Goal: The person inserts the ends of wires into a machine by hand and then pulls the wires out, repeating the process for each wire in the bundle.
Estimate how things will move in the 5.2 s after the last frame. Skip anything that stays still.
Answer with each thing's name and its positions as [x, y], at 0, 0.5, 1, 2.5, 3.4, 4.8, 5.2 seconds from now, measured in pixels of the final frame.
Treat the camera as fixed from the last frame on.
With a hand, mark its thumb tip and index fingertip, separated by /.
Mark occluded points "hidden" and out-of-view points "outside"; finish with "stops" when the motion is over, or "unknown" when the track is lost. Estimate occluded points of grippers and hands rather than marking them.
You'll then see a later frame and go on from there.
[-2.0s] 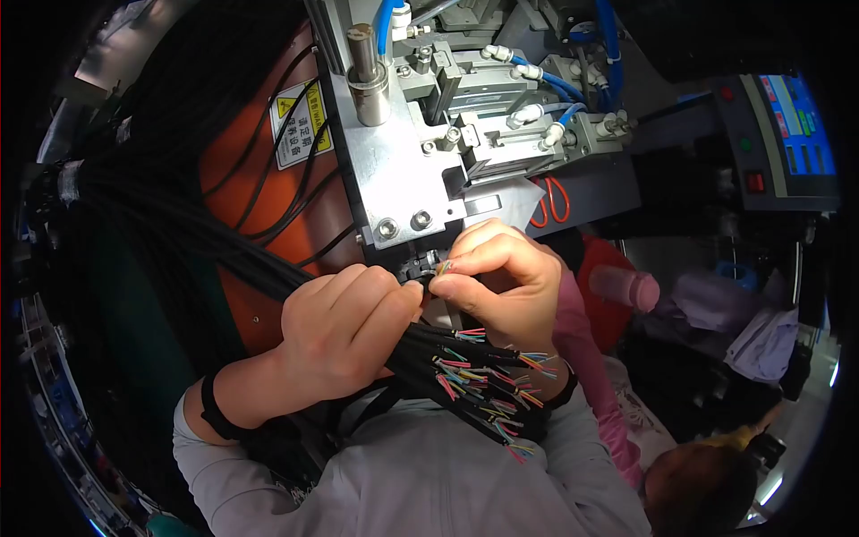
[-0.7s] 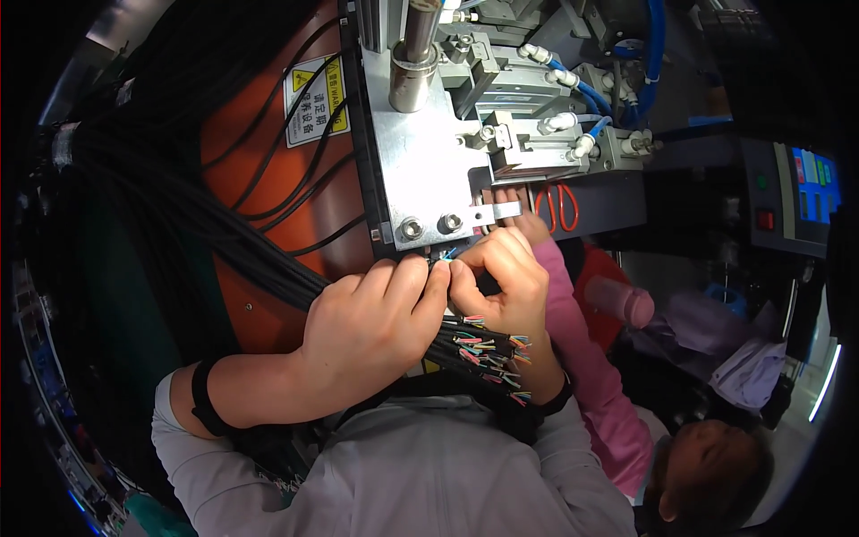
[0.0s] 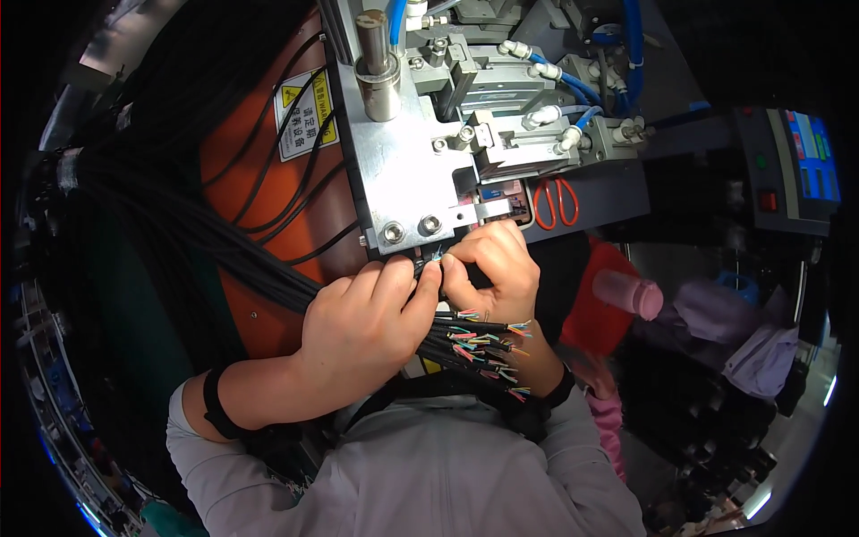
bundle of black cables: [275, 278] [276, 277] [270, 273] [254, 271] [271, 279] [271, 276] [262, 278]
black cable with colored wire ends: hidden hidden hidden [436, 295] [448, 273] [437, 258] hidden
left hand: [406, 298]/[421, 269] [407, 299]/[424, 266] [405, 290]/[425, 263] [419, 315]/[414, 278] [413, 314]/[425, 279] [410, 293]/[422, 267] [376, 293]/[389, 269]
right hand: [451, 257]/[459, 260] [450, 257]/[461, 260] [448, 251]/[457, 254] [430, 307]/[447, 284] [453, 282]/[474, 280] [451, 256]/[459, 257] [498, 227]/[504, 226]

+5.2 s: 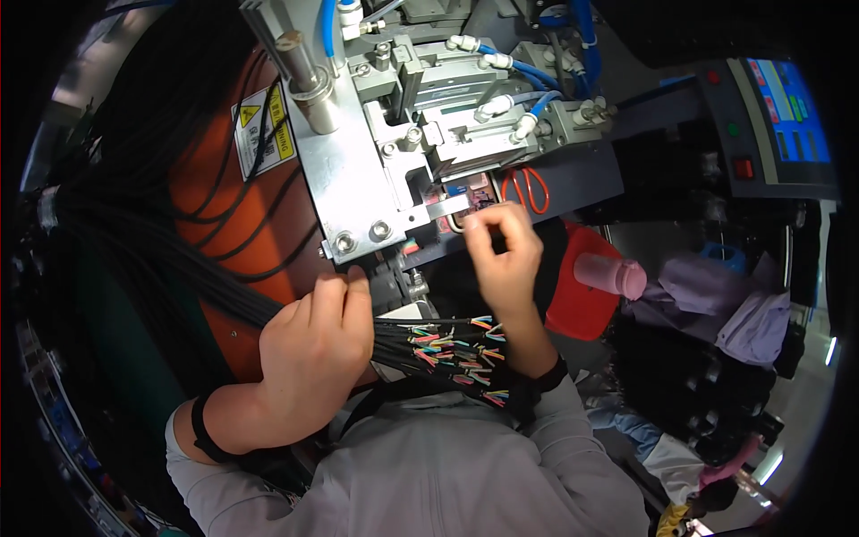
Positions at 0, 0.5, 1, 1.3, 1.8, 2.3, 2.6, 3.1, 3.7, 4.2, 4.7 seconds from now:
bundle of black cables: [235, 297] [225, 291] [226, 292] [226, 292] [216, 297] [226, 301] [232, 301] [241, 301] [252, 303] [252, 298] [238, 304]
black cable with colored wire ends: hidden hidden hidden hidden [438, 297] [400, 293] [402, 296] [412, 284] [403, 263] [407, 258] hidden
black cable with colored wire ends: hidden hidden hidden hidden hidden [439, 337] [442, 341] [447, 327] [447, 317] [447, 299] [434, 297]
left hand: [347, 301]/[356, 276] [344, 302]/[360, 273] [377, 299]/[374, 271] [380, 320]/[380, 282] [387, 332]/[381, 287] [385, 333]/[383, 298] [375, 327]/[382, 302] [388, 325]/[390, 288] [383, 308]/[400, 271] [382, 296]/[390, 272] [359, 306]/[368, 278]
right hand: [465, 222]/[470, 221] [463, 214]/[475, 204] [468, 227]/[479, 206] [437, 343]/[436, 318] [448, 313]/[460, 292] [401, 292]/[421, 270] [403, 303]/[416, 282] [417, 293]/[435, 281] [420, 258]/[433, 258] [419, 259]/[428, 258] [426, 292]/[433, 281]

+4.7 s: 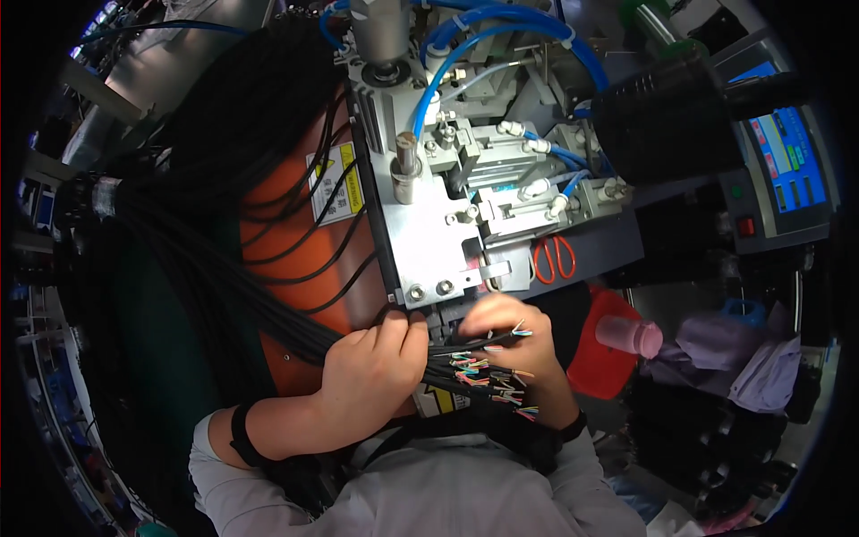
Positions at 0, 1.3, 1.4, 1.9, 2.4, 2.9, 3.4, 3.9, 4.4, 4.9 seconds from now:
bundle of black cables: [295, 330] [304, 333] [307, 332] [311, 341] [303, 328] [302, 330] [304, 328] [306, 330] [314, 331] [313, 332]
black cable with colored wire ends: hidden [462, 342] [462, 329] [450, 314] [441, 310] hidden hidden hidden hidden hidden
black cable with colored wire ends: [472, 345] [489, 370] [489, 371] [484, 361] [481, 348] [483, 351] [456, 334] [452, 333] [455, 320] [450, 314]
left hand: [406, 348]/[417, 324] [440, 376]/[442, 333] [441, 371]/[448, 333] [428, 344]/[436, 322] [424, 337]/[430, 321] [415, 344]/[421, 323] [439, 356]/[441, 330] [435, 366]/[435, 332] [428, 355]/[447, 326] [428, 344]/[438, 322]
right hand: [466, 340]/[473, 331] [468, 344]/[481, 335] [469, 335]/[481, 328] [462, 309]/[470, 313] [455, 306]/[462, 302] [503, 347]/[511, 332] [460, 336]/[471, 324] [462, 332]/[476, 329] [465, 316]/[475, 317] [462, 312]/[467, 312]

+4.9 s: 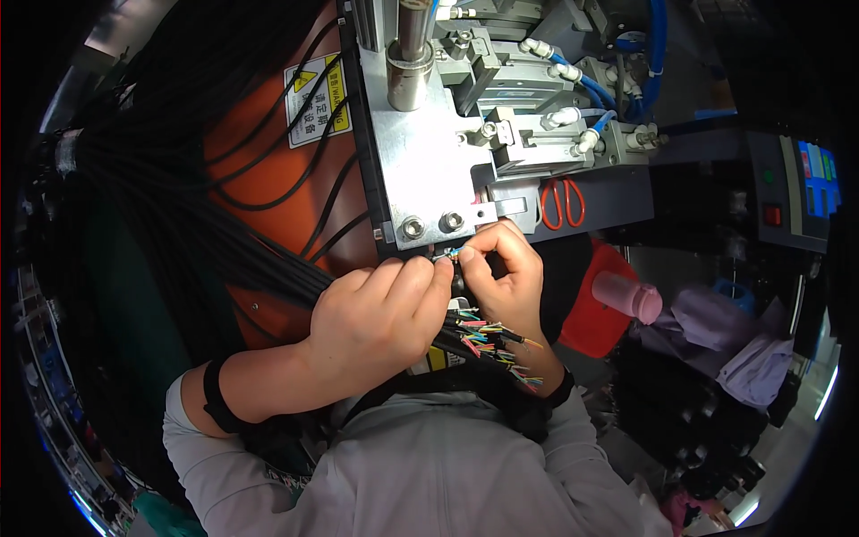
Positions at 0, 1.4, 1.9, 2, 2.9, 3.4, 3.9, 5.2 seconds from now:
bundle of black cables: [285, 277] [272, 264] [277, 270] [277, 271] [286, 278] [278, 265] [276, 262] [286, 274]
black cable with colored wire ends: hidden [444, 282] [447, 274] [443, 268] [447, 258] hidden hidden hidden
black cable with colored wire ends: hidden hidden hidden hidden hidden hidden [462, 316] [456, 265]
left hand: [419, 291]/[432, 265] [425, 306]/[432, 274] [418, 295]/[425, 284] [418, 293]/[425, 285] [418, 294]/[437, 264] [408, 289]/[425, 260] [417, 302]/[440, 272] [417, 307]/[443, 277]
right hand: [459, 254]/[466, 255] [438, 292]/[453, 278] [449, 283]/[472, 275] [446, 274]/[470, 276] [460, 255]/[471, 257] [455, 248]/[463, 247] [459, 324]/[465, 308] [465, 261]/[479, 262]

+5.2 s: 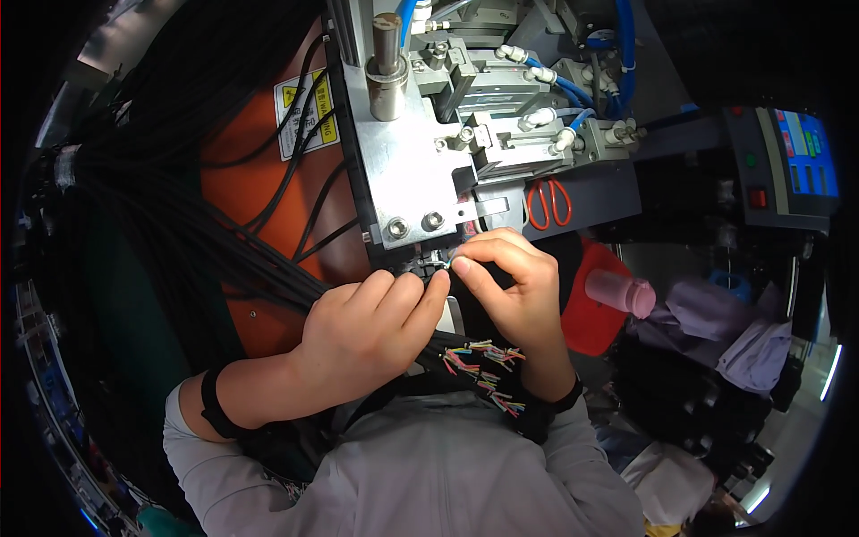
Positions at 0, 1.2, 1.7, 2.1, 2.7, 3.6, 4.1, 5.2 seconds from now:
bundle of black cables: [282, 282] [281, 282] [280, 282] [279, 272] [264, 270] [264, 274] [268, 276] [272, 280]
left hand: [408, 309]/[432, 279] [410, 296]/[426, 267] [405, 293]/[420, 264] [408, 286]/[423, 260] [392, 293]/[399, 274] [426, 316]/[429, 285] [415, 324]/[421, 290] [413, 310]/[418, 289]
right hand: [453, 263]/[466, 264] [448, 258]/[453, 258] [446, 253]/[452, 254] [443, 247]/[453, 247] [461, 287]/[470, 282] [446, 294]/[471, 277] [447, 308]/[463, 285] [453, 293]/[468, 279]

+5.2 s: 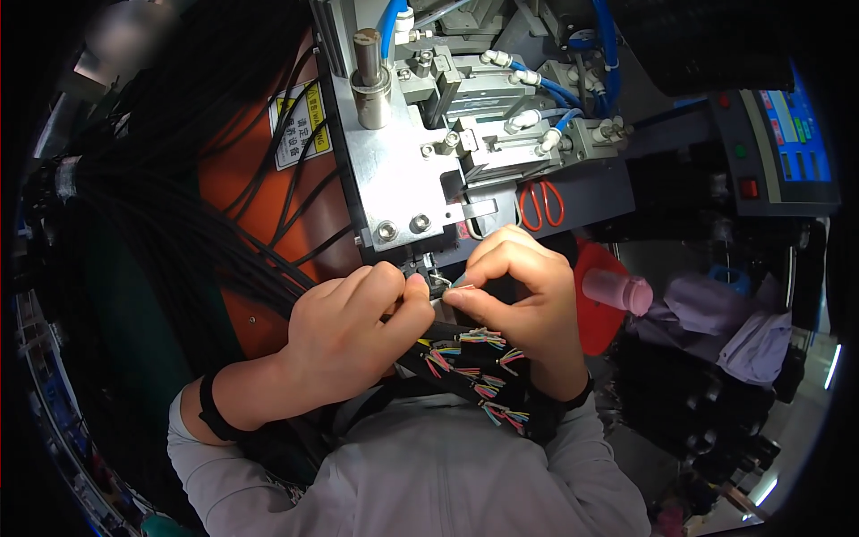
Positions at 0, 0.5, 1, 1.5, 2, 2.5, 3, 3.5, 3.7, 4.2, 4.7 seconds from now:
bundle of black cables: [271, 285] [271, 284] [271, 287] [269, 284] [271, 284] [274, 286] [283, 298] [278, 284] [272, 278] [267, 275] [265, 277]
black cable with colored wire ends: [436, 293] [439, 290] [434, 291] [432, 287] [432, 284] [442, 284] [427, 262] [426, 259] hidden hidden hidden
black cable with colored wire ends: hidden hidden hidden hidden hidden hidden hidden hidden hidden [436, 312] [436, 293]
left hand: [408, 312]/[412, 291] [412, 324]/[421, 288] [406, 302]/[411, 297] [408, 311]/[407, 296] [402, 306]/[407, 301] [412, 320]/[429, 283] [403, 299]/[412, 272] [404, 295]/[415, 268] [397, 292]/[409, 266] [390, 298]/[400, 274] [421, 317]/[423, 282]
right hand: [446, 294]/[460, 280] [441, 295]/[464, 286] [451, 292]/[466, 282] [441, 289]/[458, 275] [445, 283]/[462, 278] [455, 291]/[468, 287] [444, 263]/[451, 264] [439, 260]/[443, 254] [435, 252]/[441, 247] [451, 303]/[463, 288] [435, 305]/[449, 284]

